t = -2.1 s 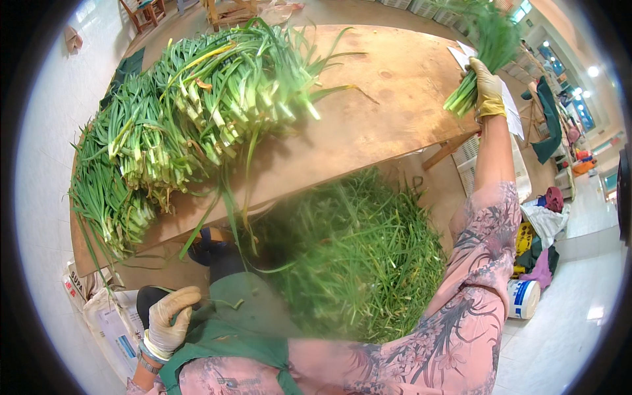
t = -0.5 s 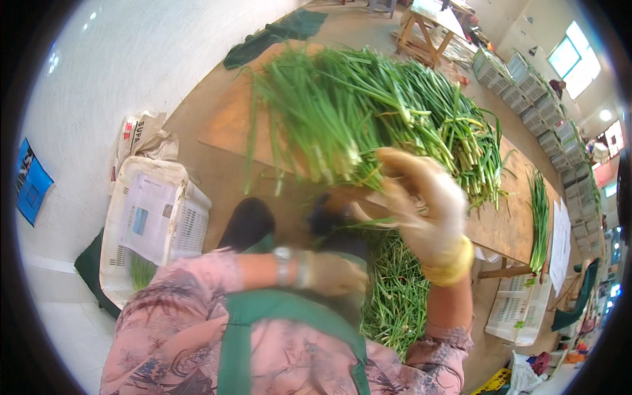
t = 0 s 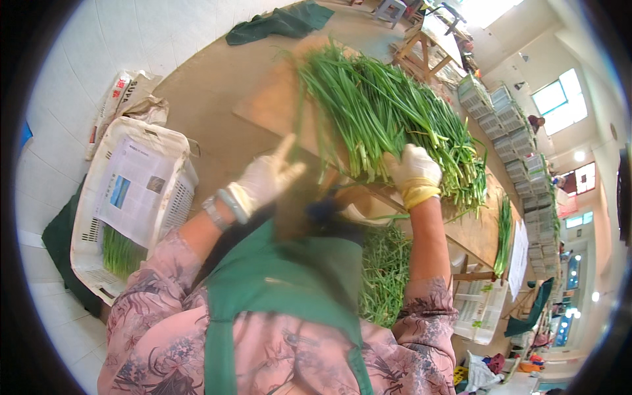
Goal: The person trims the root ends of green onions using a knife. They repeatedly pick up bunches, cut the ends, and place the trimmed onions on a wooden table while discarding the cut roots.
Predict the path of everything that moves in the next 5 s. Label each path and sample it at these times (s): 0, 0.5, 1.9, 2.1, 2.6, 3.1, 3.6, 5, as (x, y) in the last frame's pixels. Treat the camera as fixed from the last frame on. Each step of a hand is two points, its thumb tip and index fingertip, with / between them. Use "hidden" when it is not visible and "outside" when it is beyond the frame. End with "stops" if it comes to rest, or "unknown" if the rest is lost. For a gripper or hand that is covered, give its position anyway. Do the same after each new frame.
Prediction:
leafy bunch of green onions: hidden (350, 137) (327, 213) (326, 225) (323, 212) (267, 141) (296, 185) (279, 182)
left hand: (303, 170)/(288, 135) (346, 189)/(345, 163) (352, 237)/(357, 229) (350, 234)/(352, 228) (343, 219)/(347, 215) (271, 143)/(298, 149) (303, 206)/(316, 207) (306, 217)/(324, 217)
right hand: (385, 154)/(402, 155) (373, 155)/(381, 161) (342, 260)/(332, 264) (362, 279)/(353, 283) (366, 266)/(369, 249) (361, 226)/(362, 227) (311, 243)/(316, 241) (352, 235)/(357, 233)

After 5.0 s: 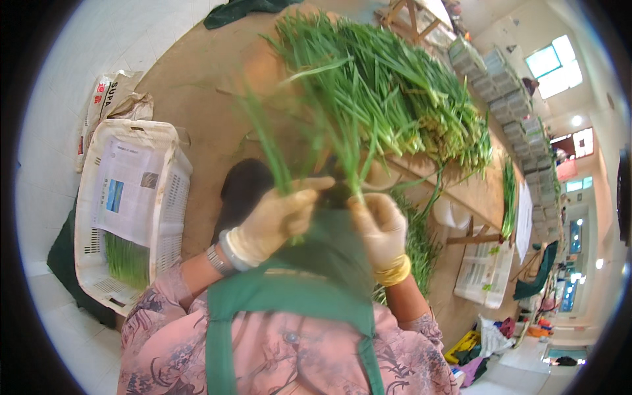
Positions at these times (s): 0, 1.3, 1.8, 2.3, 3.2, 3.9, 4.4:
leafy bunch of green onions: (272, 153) (331, 170) (309, 181) (248, 136) (313, 170) (254, 152) (271, 160)
left hand: (306, 187)/(326, 186) (359, 209)/(356, 216) (344, 206)/(348, 216) (264, 137)/(283, 146) (344, 200)/(350, 201) (275, 166)/(297, 161) (285, 168)/(296, 177)
right hand: (358, 202)/(363, 199) (348, 238)/(351, 232) (389, 251)/(392, 249) (394, 143)/(398, 155) (385, 243)/(375, 244) (374, 153)/(381, 158) (324, 233)/(327, 230)

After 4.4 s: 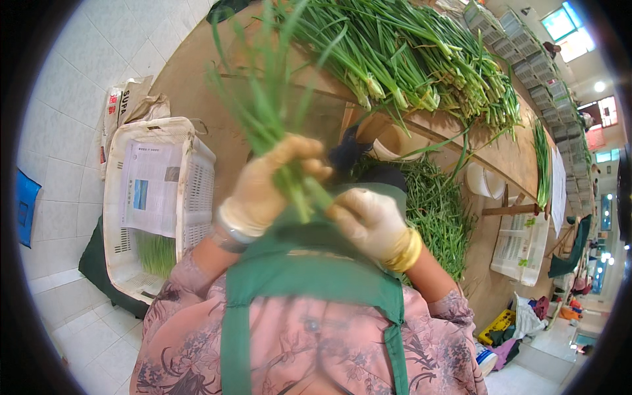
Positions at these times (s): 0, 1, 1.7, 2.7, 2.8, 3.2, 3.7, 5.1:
leafy bunch of green onions: (272, 133) (300, 130) (304, 132) (301, 132) (290, 128) (275, 124) (270, 124) (296, 138)
left hand: (285, 139)/(299, 148) (333, 151)/(344, 150) (338, 157)/(341, 150) (334, 159)/(345, 154) (327, 156)/(339, 148) (296, 139)/(319, 133) (299, 140)/(316, 138) (325, 167)/(327, 151)
right hand: (338, 206)/(341, 202) (352, 175)/(346, 167) (359, 191)/(370, 177) (368, 171)/(358, 169) (380, 180)/(374, 180) (394, 133)/(399, 127) (381, 131)/(388, 132) (345, 175)/(335, 180)

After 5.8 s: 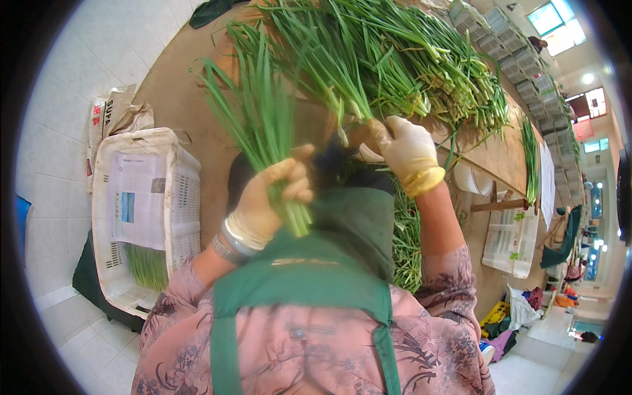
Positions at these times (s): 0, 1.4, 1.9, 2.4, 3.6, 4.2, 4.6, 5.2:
leafy bunch of green onions: (267, 138) (257, 136) (252, 130) (243, 128) (286, 146) (281, 146) (240, 146) (238, 124)
left hand: (283, 159)/(308, 150) (283, 156)/(295, 148) (282, 156)/(293, 150) (281, 154)/(289, 147) (325, 176)/(322, 171) (318, 185)/(318, 171) (299, 191)/(301, 156) (278, 156)/(287, 140)
right hand: (379, 125)/(389, 135) (378, 166)/(384, 166) (423, 235)/(429, 233) (380, 105)/(391, 112) (381, 218)/(386, 201) (330, 196)/(322, 196) (409, 219)/(406, 220) (365, 117)/(371, 127)

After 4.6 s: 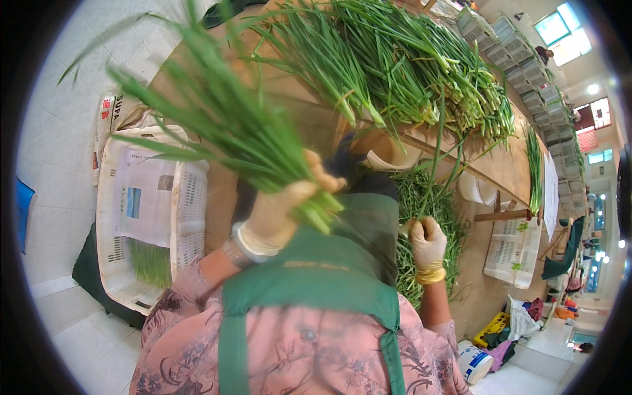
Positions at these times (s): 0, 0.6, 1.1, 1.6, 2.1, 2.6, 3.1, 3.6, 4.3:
leafy bunch of green onions: (257, 143) (255, 122) (311, 146) (298, 155) (286, 160) (289, 157) (293, 148) (286, 145) (268, 141)
left hand: (313, 190)/(316, 157) (293, 156)/(301, 141) (340, 189)/(340, 180) (326, 186)/(331, 171) (304, 191)/(314, 190) (316, 198)/(322, 178) (325, 193)/(328, 178) (314, 192)/(321, 173) (309, 184)/(315, 174)
right hand: (415, 225)/(412, 226) (377, 123)/(382, 132) (350, 209)/(350, 208) (409, 247)/(413, 243) (324, 189)/(306, 177) (441, 234)/(437, 230) (347, 216)/(343, 214) (327, 222)/(328, 213) (361, 190)/(366, 194)

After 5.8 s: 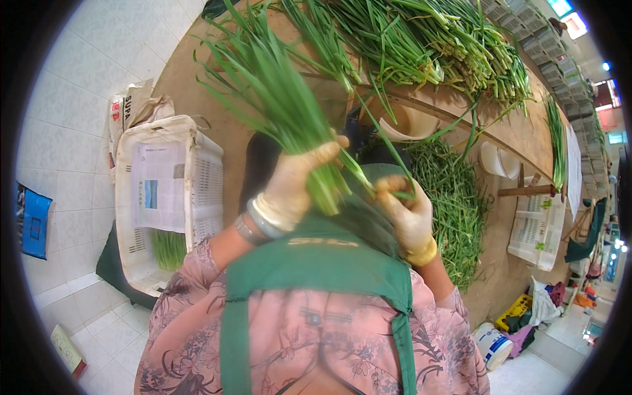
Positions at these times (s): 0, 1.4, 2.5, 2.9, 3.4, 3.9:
leafy bunch of green onions: (291, 114) (266, 104) (229, 104) (280, 107) (311, 100) (316, 86)
left hand: (335, 147)/(335, 136) (315, 131)/(311, 110) (264, 119)/(272, 110) (317, 141)/(318, 133) (345, 132)/(349, 122) (341, 117)/(344, 114)
right hand: (379, 195)/(381, 185) (345, 192)/(343, 190) (363, 74)/(375, 77) (347, 172)/(345, 183) (348, 158)/(359, 157) (357, 160)/(363, 153)

